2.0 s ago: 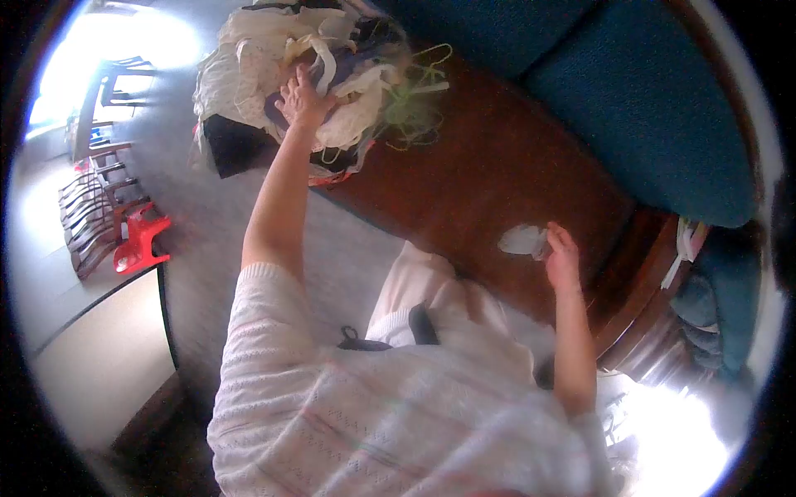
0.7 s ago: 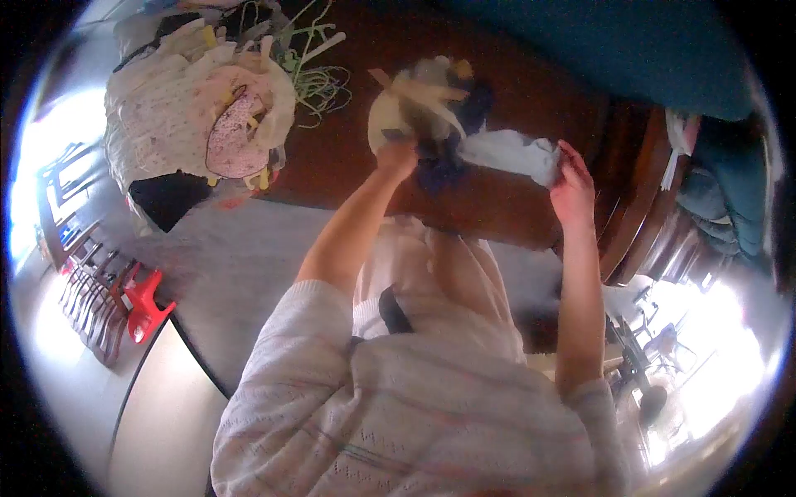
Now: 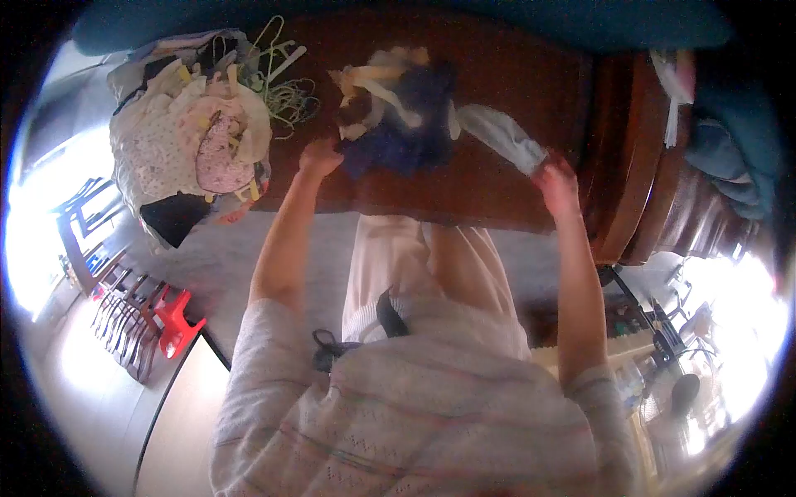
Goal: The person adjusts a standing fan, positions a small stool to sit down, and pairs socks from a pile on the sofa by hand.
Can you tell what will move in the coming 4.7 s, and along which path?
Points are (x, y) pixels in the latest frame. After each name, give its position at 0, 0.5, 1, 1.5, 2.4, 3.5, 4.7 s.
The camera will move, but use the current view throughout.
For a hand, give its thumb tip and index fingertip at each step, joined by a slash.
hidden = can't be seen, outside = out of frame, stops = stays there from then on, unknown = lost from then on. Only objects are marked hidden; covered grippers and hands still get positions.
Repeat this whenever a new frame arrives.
light grey ankle sock: hidden hidden (361, 76) (421, 105) (479, 171) (424, 215) (446, 356)
bunch of navy and cream socks: (396, 114) (396, 114) (411, 100) stops
left hand: (342, 153)/(341, 142) (379, 121)/(363, 116) (352, 91)/(338, 85) (394, 83)/(400, 80) (477, 190)/(469, 177) (401, 205)/(403, 185) (421, 325)/(431, 314)
right hand: (545, 163)/(547, 151) (516, 222)/(517, 213) (509, 237)/(509, 232) (491, 169)/(493, 141) (491, 176)/(493, 166) (412, 224)/(410, 198) (465, 357)/(440, 315)

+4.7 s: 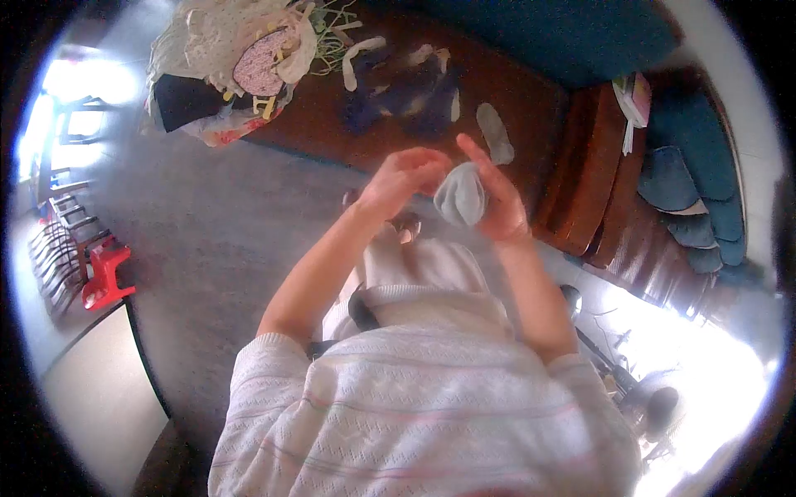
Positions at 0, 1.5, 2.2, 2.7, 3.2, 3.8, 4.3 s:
small red plastic chair: (106, 276) (106, 276) (106, 276) (106, 276) (104, 280) (91, 288) (114, 273)
left hand: (438, 162)/(446, 161) (173, 298)/(174, 298) (99, 291)/(100, 291) (91, 306)/(95, 312) (92, 306)/(95, 305) (73, 304)/(76, 301) (81, 300)/(83, 292)
right hand: (491, 169)/(463, 142) (200, 154)/(207, 150) (99, 188)/(102, 186) (95, 248)/(98, 246) (100, 292)/(103, 292) (143, 379)/(145, 378) (170, 396)/(171, 394)

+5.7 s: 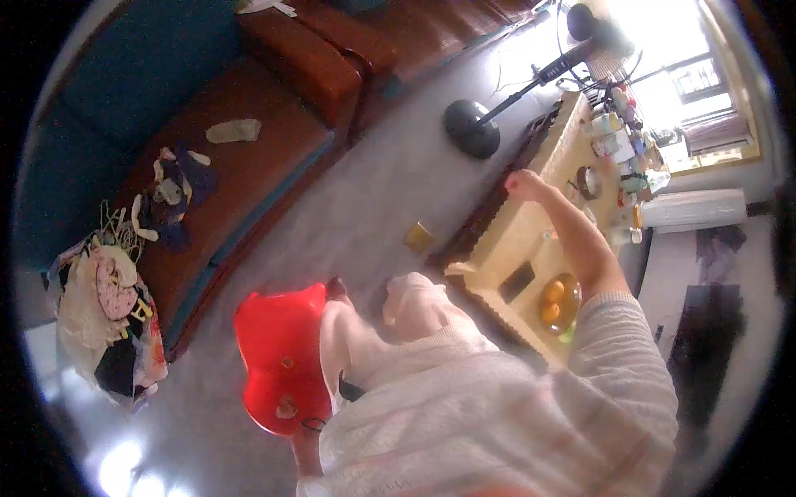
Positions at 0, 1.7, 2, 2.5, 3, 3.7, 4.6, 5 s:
black standing fan: (599, 45) (608, 51) (610, 55) (614, 69) (608, 45) (597, 46) stops
left hand: (292, 401)/(291, 396) outside outside outside outside (452, 81)/(447, 80) (330, 223)/(329, 222) (310, 260)/(310, 256)
right hand: (510, 188)/(510, 186) (615, 104)/(614, 101) (626, 107)/(624, 102) (618, 114)/(613, 114) (604, 103)/(596, 104) (541, 105)/(536, 108) (439, 145)/(434, 150) (419, 161)/(415, 172)

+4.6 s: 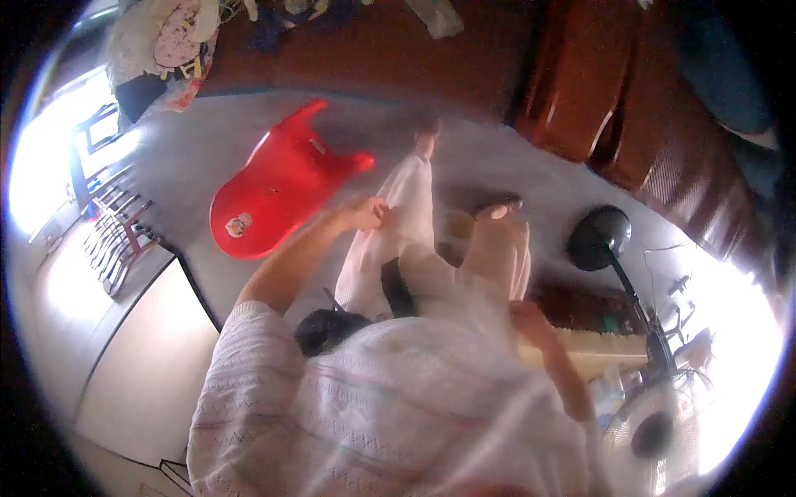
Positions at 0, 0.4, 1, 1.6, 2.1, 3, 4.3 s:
light grey ankle sock: (435, 15) (435, 15) (435, 15) (435, 15) (435, 15) (435, 15) (319, 94)
small red plastic chair: (284, 184) (284, 184) (272, 206) (280, 221) (380, 224) (351, 171) (351, 171)
left hand: (380, 224)/(386, 213) (344, 205)/(352, 198) (331, 161)/(330, 155) (343, 173)/(343, 170) (365, 144)/(364, 141) (296, 109)/(302, 103) (301, 90)/(300, 68)
right hand: (509, 318)/(503, 311) (482, 304)/(471, 297) (461, 201)/(464, 185) (429, 167)/(433, 157) (458, 173)/(461, 163) (407, 198)/(410, 194) (302, 83)/(302, 82)

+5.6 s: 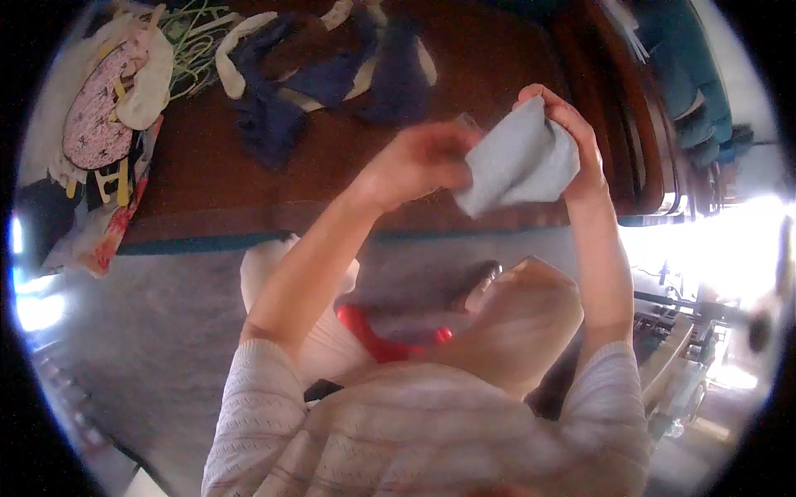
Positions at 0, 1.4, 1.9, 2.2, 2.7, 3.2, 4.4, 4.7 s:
light grey ankle sock: (520, 159) (522, 167) (516, 177) (523, 190) (484, 222) (543, 187) (514, 175) (560, 155)
light grey ankle sock: (466, 123) (466, 123) (466, 123) (466, 123) (466, 123) (466, 123) (466, 123) (454, 147)
left hand: (465, 174)/(476, 143) (482, 185)/(489, 177) (494, 188)/(489, 176) (487, 170)/(486, 171) (486, 167)/(489, 169) (472, 201)/(492, 174) (459, 185)/(467, 161) (431, 164)/(436, 150)
right hand: (551, 111)/(526, 95) (536, 173)/(527, 146) (537, 173)/(536, 163) (558, 170)/(555, 165) (513, 182)/(510, 171) (600, 158)/(589, 152) (541, 153)/(541, 148) (538, 142)/(542, 118)

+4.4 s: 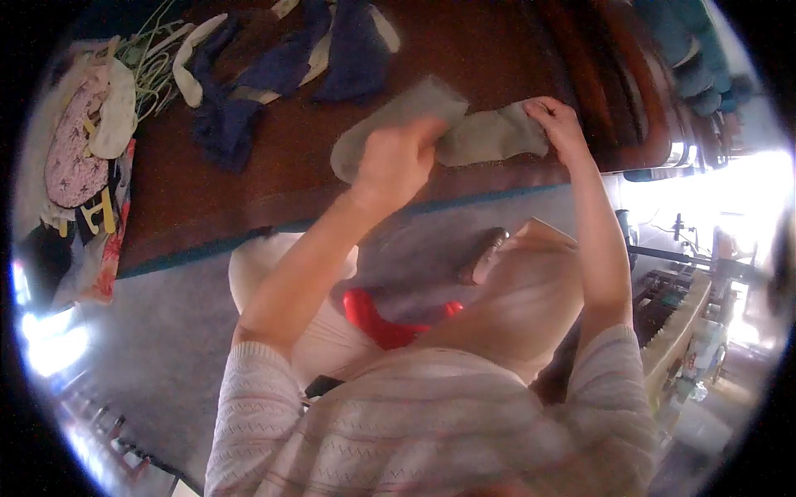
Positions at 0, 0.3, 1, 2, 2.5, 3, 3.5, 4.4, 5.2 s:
light grey ankle sock: (493, 134) (535, 105) stops
light grey ankle sock: (398, 117) (414, 111) (499, 117) (542, 139) (548, 150) (524, 142) (515, 143) (472, 144) (479, 138)
left hand: (432, 154)/(438, 125) (401, 135)/(403, 119) (435, 133)/(440, 117) (473, 154)/(474, 141) (513, 159)/(513, 112) (474, 113)/(475, 106) (482, 123)/(481, 104) (450, 103)/(459, 99) (441, 90)/(447, 90)
right hand: (527, 107)/(528, 102) (519, 95)/(521, 68) (532, 77)/(531, 82) (567, 110)/(555, 105) (548, 138)/(516, 107) (554, 147)/(539, 110) (537, 141)/(521, 115) (485, 152)/(485, 98) (498, 179)/(510, 167)

